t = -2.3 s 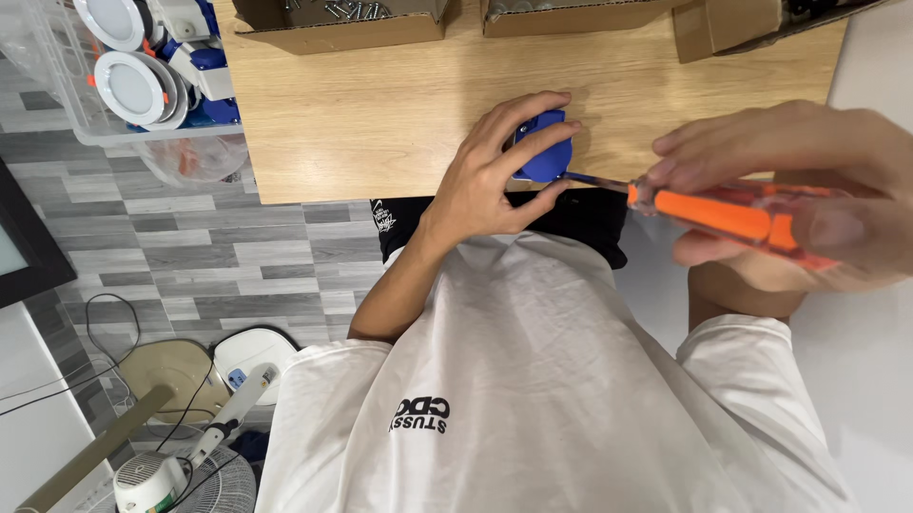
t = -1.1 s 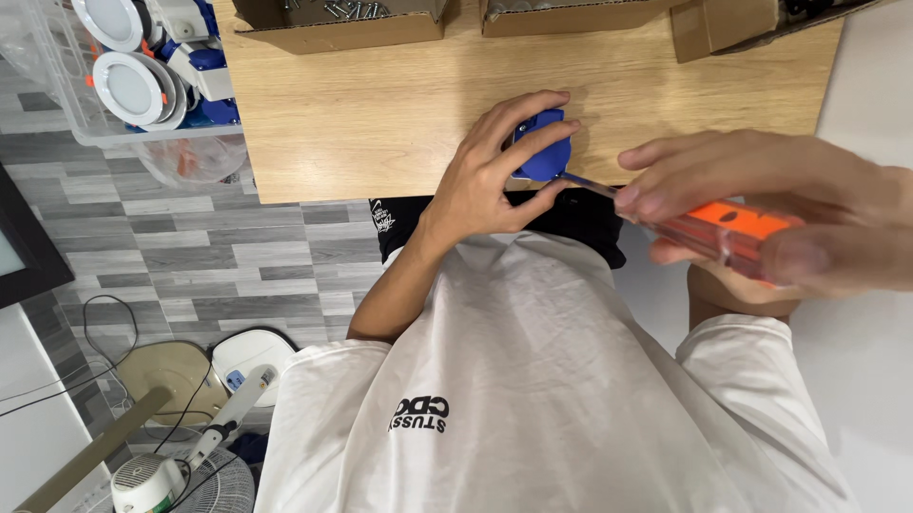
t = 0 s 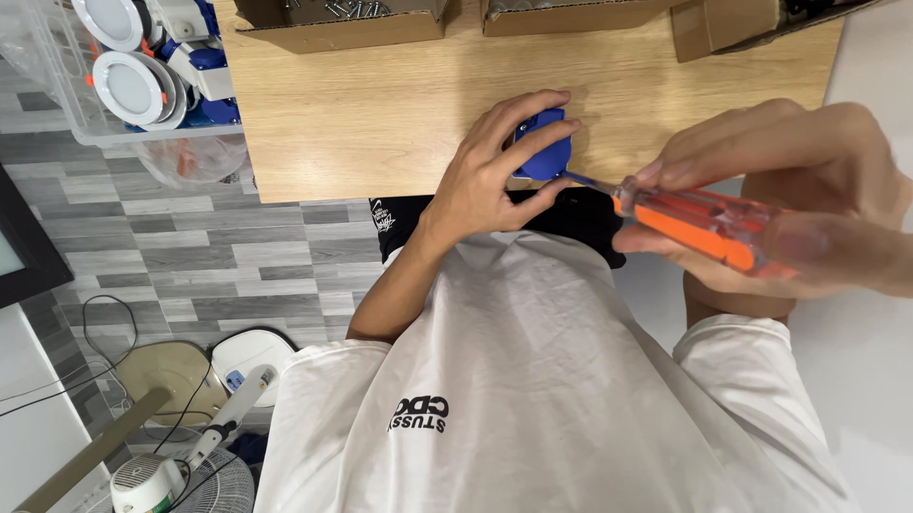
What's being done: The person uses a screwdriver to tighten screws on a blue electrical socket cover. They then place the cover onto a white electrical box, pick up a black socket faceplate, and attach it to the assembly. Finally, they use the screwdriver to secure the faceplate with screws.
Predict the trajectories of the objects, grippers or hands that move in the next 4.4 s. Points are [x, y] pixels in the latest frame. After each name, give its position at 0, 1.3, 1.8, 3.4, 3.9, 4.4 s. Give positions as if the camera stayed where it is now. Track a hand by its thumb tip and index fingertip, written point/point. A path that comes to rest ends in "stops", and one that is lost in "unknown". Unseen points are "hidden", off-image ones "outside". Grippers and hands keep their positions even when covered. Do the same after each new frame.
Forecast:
orange-handled screwdriver: [671, 215] [773, 230] outside outside outside outside
left hand: [572, 173]/[576, 127] [577, 169]/[563, 129] [583, 167]/[566, 121] [586, 178]/[573, 119] [586, 177]/[574, 121] [537, 174]/[520, 102]
right hand: [658, 281]/[652, 197] [796, 247]/[803, 262] outside outside unknown

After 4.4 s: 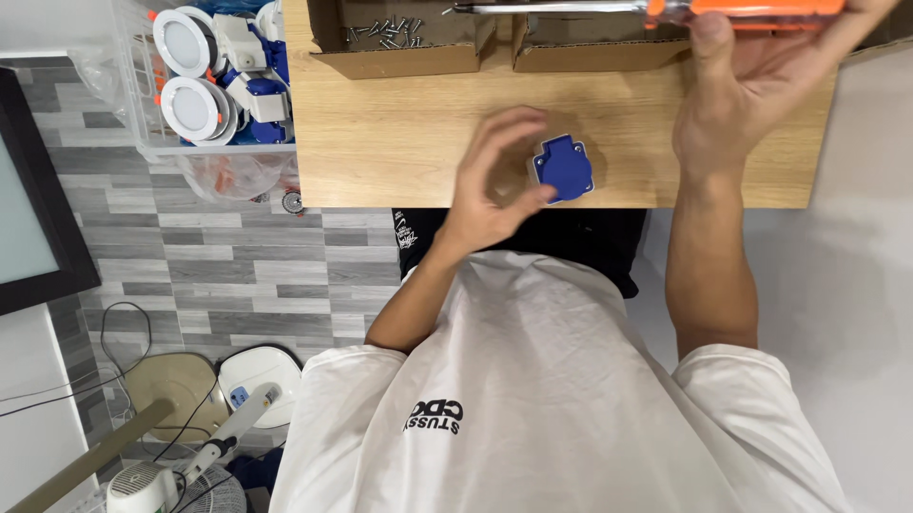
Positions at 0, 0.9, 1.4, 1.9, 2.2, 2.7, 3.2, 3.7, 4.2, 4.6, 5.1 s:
orange-handled screwdriver: [671, 9] [677, 133] [676, 135] [677, 138] [678, 141] [608, 212] [554, 211] [449, 229] [493, 205] [531, 231] [553, 237]
small silver screw: [448, 11] [470, 134] [471, 139] [473, 145] [478, 149] [493, 168] [512, 191] [537, 223] [569, 168] [565, 175] hidden
left hand: [554, 188]/[542, 126] [481, 139]/[476, 125] [473, 147]/[471, 135] [476, 152]/[475, 142] [480, 158]/[478, 147] [562, 248]/[549, 175] [566, 236]/[562, 171] [494, 260]/[376, 223] [539, 248]/[426, 214] [511, 262]/[546, 192] [554, 269]/[570, 194]
right hand: [715, 8]/outside [727, 141]/[800, 117] [724, 144]/[796, 117] [717, 144]/[797, 123] [715, 152]/[804, 129] [606, 232]/[682, 153] [545, 250]/[581, 172] [544, 214]/[548, 133] [548, 197]/[551, 133] stops

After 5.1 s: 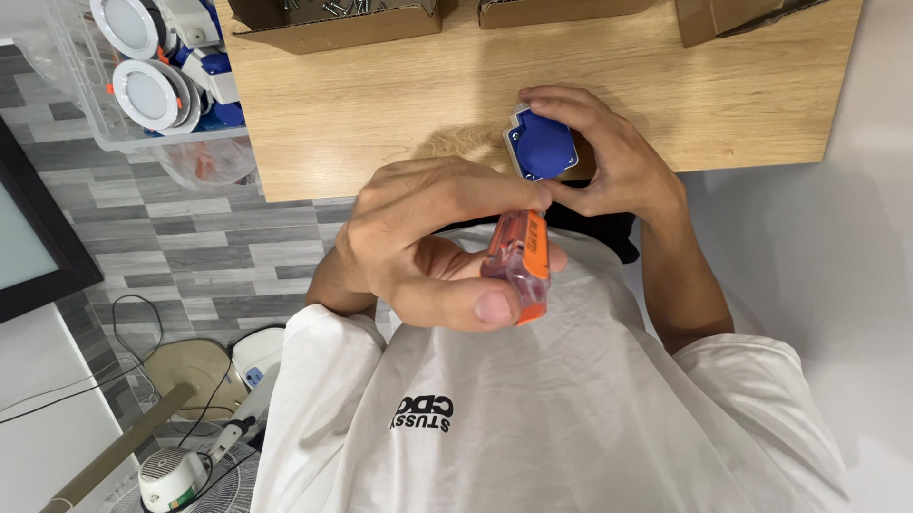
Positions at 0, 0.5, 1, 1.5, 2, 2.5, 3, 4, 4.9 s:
orange-handled screwdriver: [521, 254] [546, 262] [547, 268] [526, 269] [530, 279] [525, 284] [510, 287] stops
left hand: [522, 297]/[541, 198] [552, 290]/[583, 214] [548, 301]/[551, 284] [539, 308]/[533, 323] [534, 289]/[546, 353] [516, 306]/[544, 356] [519, 329]/[530, 366] [530, 336]/[539, 362] [520, 335]/[537, 352]
right hand: [529, 182]/[531, 106] [533, 200]/[530, 107] [533, 184]/[532, 107] [532, 178]/[532, 105] stops

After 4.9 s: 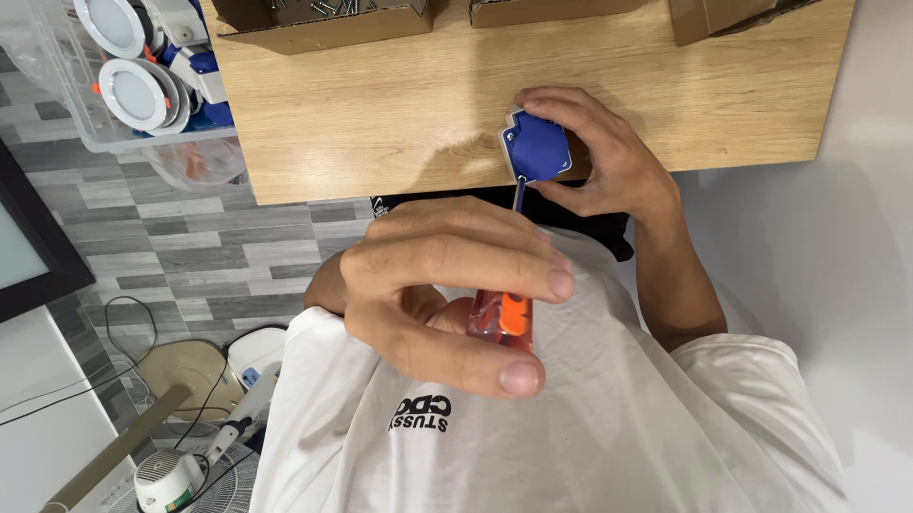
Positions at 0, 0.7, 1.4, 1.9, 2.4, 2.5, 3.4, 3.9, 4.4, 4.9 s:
orange-handled screwdriver: [504, 305] [500, 292] [503, 295] [509, 283] [502, 294] [505, 295] [514, 286] [512, 289] [523, 293] [525, 290]
left hand: [517, 347]/[534, 366] [529, 333]/[536, 344] [514, 319]/[527, 361] [532, 327]/[529, 359] [525, 350]/[527, 360] [543, 362]/[545, 327] [560, 342]/[539, 364] [532, 357]/[542, 344] [507, 321]/[535, 374] [561, 333]/[551, 372]

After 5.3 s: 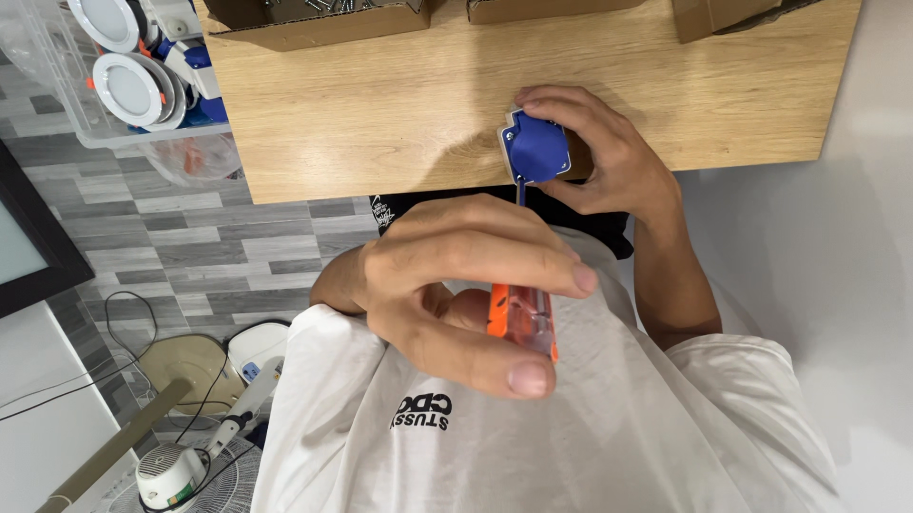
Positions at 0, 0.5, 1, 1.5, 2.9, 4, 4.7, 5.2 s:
orange-handled screwdriver: [522, 299] [529, 299] [527, 286] [528, 292] [534, 284] [531, 273] [527, 269] [542, 275]
left hand: [550, 337]/[549, 369] [516, 325]/[550, 378] [534, 315]/[551, 361] [524, 319]/[559, 361] [557, 315]/[541, 353] [561, 348]/[575, 252] [542, 294]/[541, 312] [517, 260]/[543, 252]
right hand: [522, 174]/[526, 107] [521, 175]/[527, 106] [522, 175]/[526, 107] [521, 174]/[526, 107] [522, 175]/[527, 109] [525, 182]/[526, 109] [522, 181]/[526, 109] [527, 201]/[526, 116]

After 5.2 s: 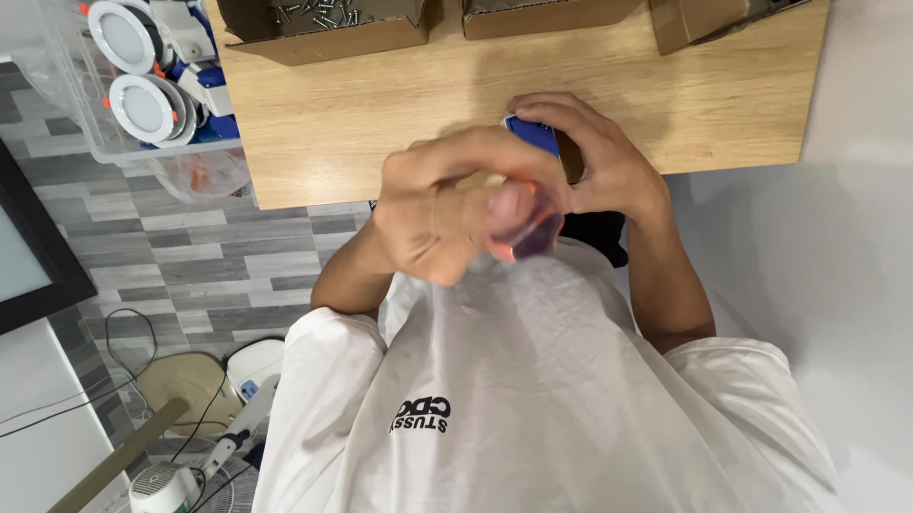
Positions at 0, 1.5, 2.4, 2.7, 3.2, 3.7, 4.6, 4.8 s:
orange-handled screwdriver: [528, 225] [555, 171] [465, 133] [461, 75] [460, 83] [453, 80] stops
white electrical box with blue socket cover: [532, 138] [533, 149] [532, 151] [531, 151] [537, 155] [523, 115] [541, 141] [533, 139]
left hand: [506, 220]/[526, 196] [535, 186]/[544, 163] [441, 138]/[447, 105] [420, 95]/[459, 50] [437, 93]/[467, 65] [434, 102]/[466, 67] [508, 162]/[511, 75] [518, 158]/[517, 79]
right hand: [521, 196]/[518, 114] [516, 185]/[516, 124] [518, 194]/[520, 112] [496, 202]/[530, 95] [520, 178]/[542, 113] [526, 143]/[543, 75] [531, 173]/[548, 114] [532, 176]/[550, 100]

